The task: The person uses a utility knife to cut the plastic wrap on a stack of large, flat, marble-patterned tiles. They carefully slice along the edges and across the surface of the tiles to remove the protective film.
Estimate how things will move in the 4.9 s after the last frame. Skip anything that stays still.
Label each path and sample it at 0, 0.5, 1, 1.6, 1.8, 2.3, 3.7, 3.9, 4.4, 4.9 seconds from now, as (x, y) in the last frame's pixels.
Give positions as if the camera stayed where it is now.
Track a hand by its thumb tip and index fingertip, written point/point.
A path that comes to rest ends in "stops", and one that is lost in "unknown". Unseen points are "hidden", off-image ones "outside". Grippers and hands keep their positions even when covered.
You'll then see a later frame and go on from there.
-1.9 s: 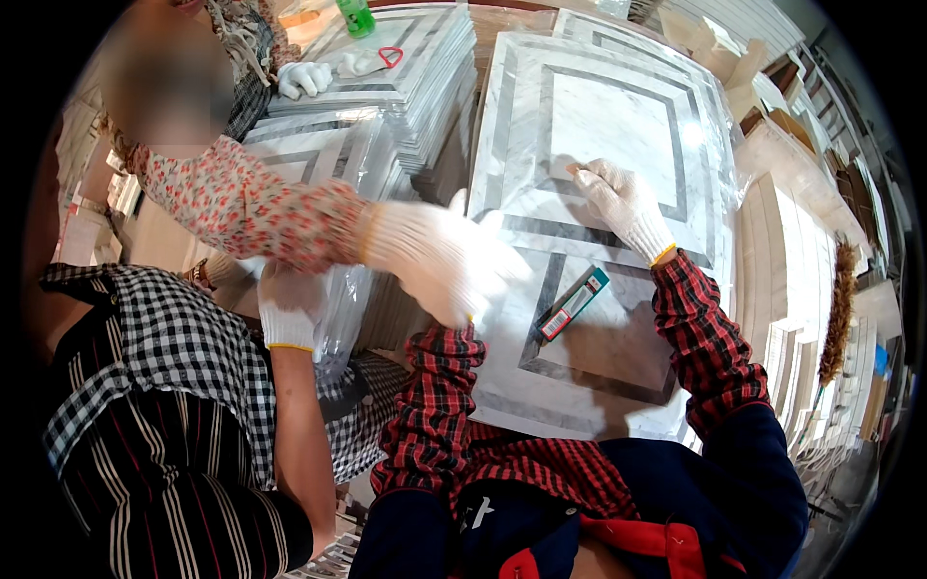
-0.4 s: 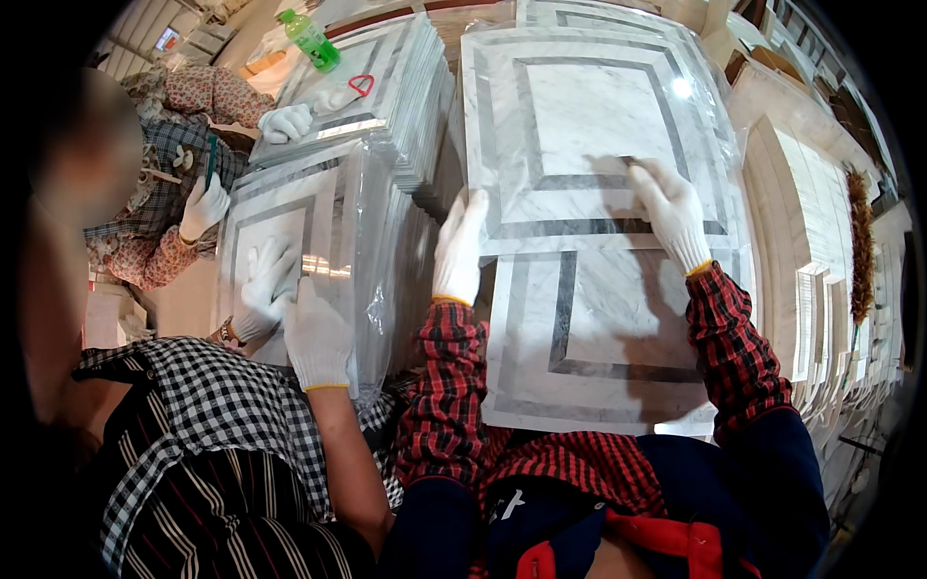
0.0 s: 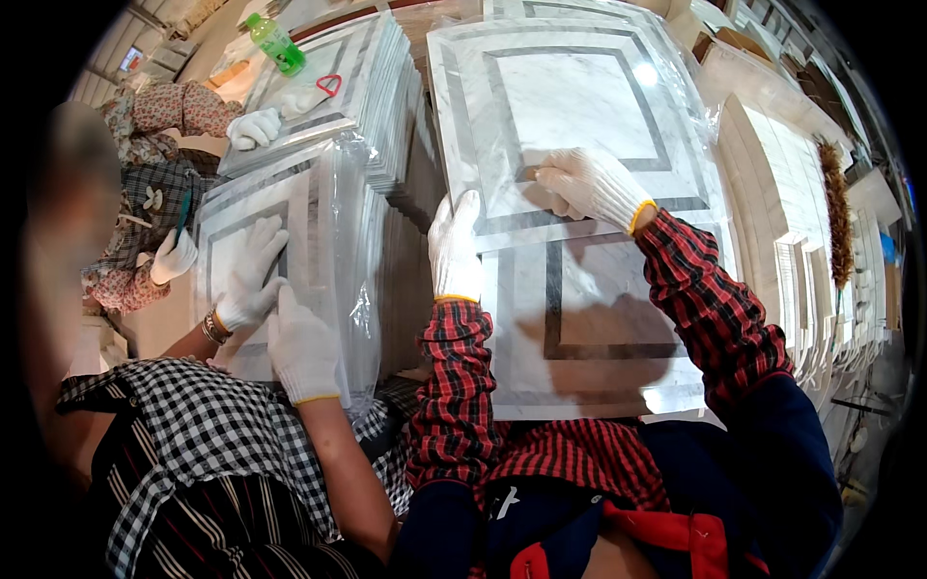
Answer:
small dark utility knife blade: (533, 172) (518, 180) (519, 179) (522, 167) (526, 168) (514, 169) (563, 161) (616, 244) (637, 278) (631, 280)
left hand: (472, 195)/(470, 184) (473, 197)/(473, 187) (477, 197)/(475, 184) (474, 201)/(474, 189) (477, 198)/(477, 188) (468, 204)/(468, 192) (467, 204)/(466, 190) (462, 202)/(463, 190) (464, 204)/(455, 198) unknown
right hand: (540, 174)/(538, 185) (528, 174)/(546, 186) (529, 175)/(546, 174) (542, 176)/(546, 170) (534, 173)/(541, 165) (528, 176)/(529, 175) (570, 169)/(580, 190) (621, 240)/(624, 262) (644, 286)/(636, 285) (640, 290)/(632, 284)

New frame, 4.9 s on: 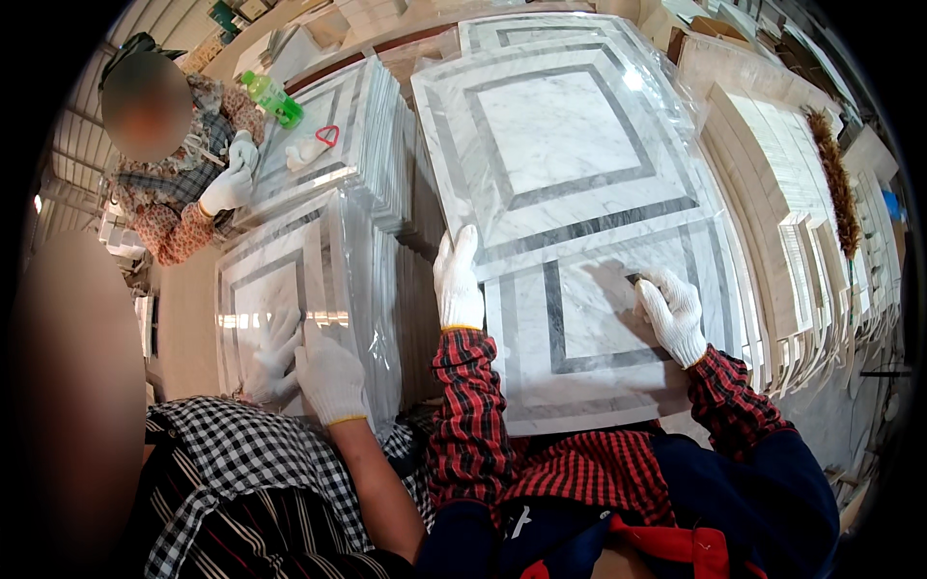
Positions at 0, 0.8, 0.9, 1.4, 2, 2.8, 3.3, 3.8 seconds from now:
small dark utility knife blade: (633, 278) (628, 279) (632, 278) (629, 285) (514, 176) (516, 168) (701, 328) (693, 318)
right hand: (642, 286)/(634, 281) (637, 286)/(631, 280) (640, 285)/(635, 279) (639, 292)/(633, 287) (523, 177)/(522, 168) (537, 177)/(526, 179) (707, 337)/(699, 325) (699, 327)/(690, 314)

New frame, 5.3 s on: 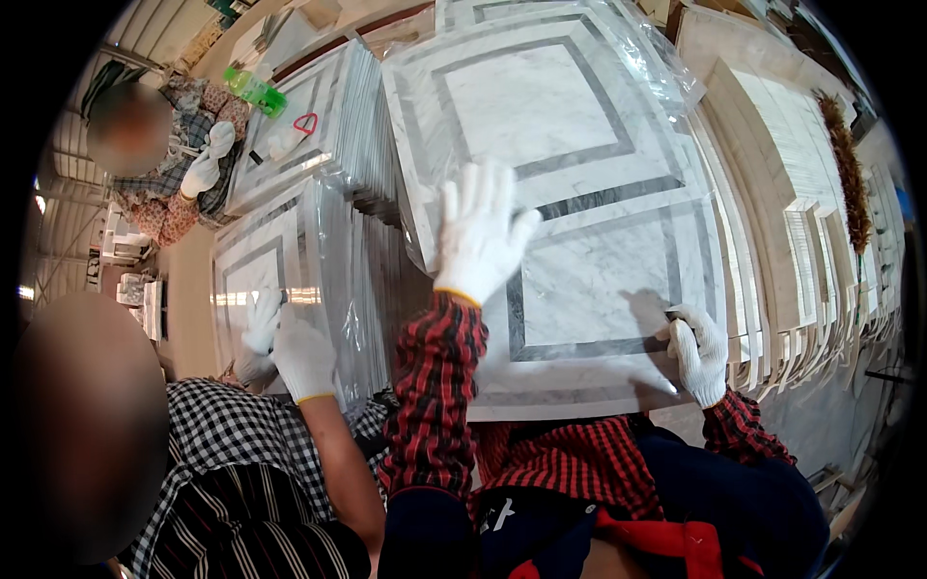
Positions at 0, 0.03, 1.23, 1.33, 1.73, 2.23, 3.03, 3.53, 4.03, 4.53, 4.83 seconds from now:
small dark utility knife blade: (671, 314) (672, 314) (684, 324) (683, 323) (552, 194) (505, 187) (501, 186) (500, 182) (510, 167) (567, 152) (608, 179)
left hand: (526, 210)/(509, 173) (544, 220)/(535, 190) (549, 282)/(558, 252) (520, 280)/(524, 251) (520, 266)/(516, 241) (519, 263)/(514, 245) (521, 264)/(517, 242) (519, 260)/(518, 240) (515, 266)/(510, 241) (552, 222)/(542, 196) (473, 309)/(470, 287)
right hand: (678, 322)/(669, 311) (680, 322)/(672, 310) (688, 331)/(680, 322) (687, 330)/(679, 321) (567, 203)/(557, 190) (519, 190)/(523, 181) (530, 188)/(526, 184) (523, 185)/(521, 179) (524, 181)/(531, 166) (576, 158)/(575, 151) (616, 183)/(614, 176)

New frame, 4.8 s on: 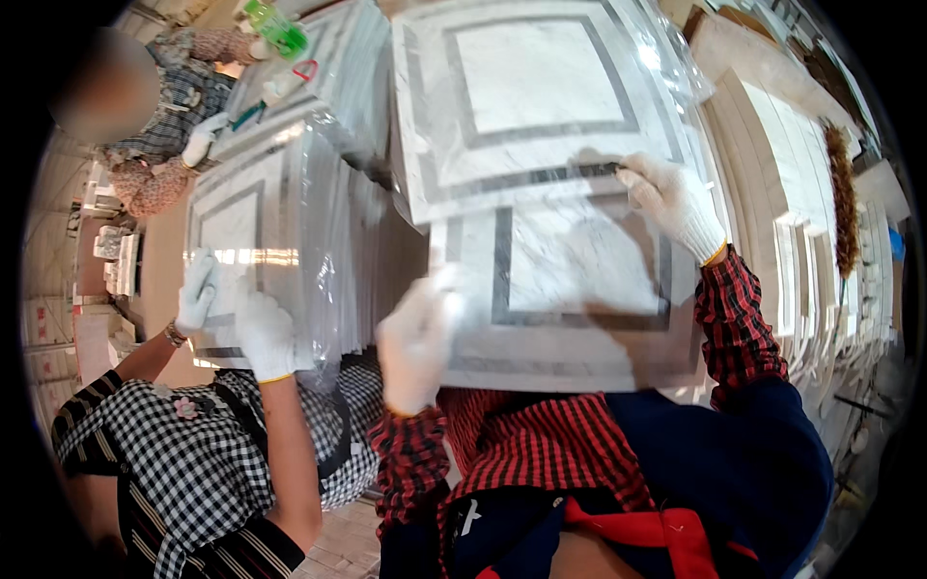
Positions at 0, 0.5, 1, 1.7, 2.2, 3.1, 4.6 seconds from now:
small dark utility knife blade: (616, 168) (667, 203) (656, 190) (649, 191) (516, 265) (496, 272) (525, 272)
left hand: (452, 300)/(450, 274) (398, 349)/(393, 329) (642, 343)/(645, 308) (409, 337)/(388, 320) (429, 333)/(418, 311) stops
right hand: (625, 173)/(622, 166) (669, 214)/(658, 209) (656, 203)/(648, 196) (646, 207)/(639, 202) (525, 270)/(531, 260) (519, 272)/(519, 265) (547, 274)/(549, 272)

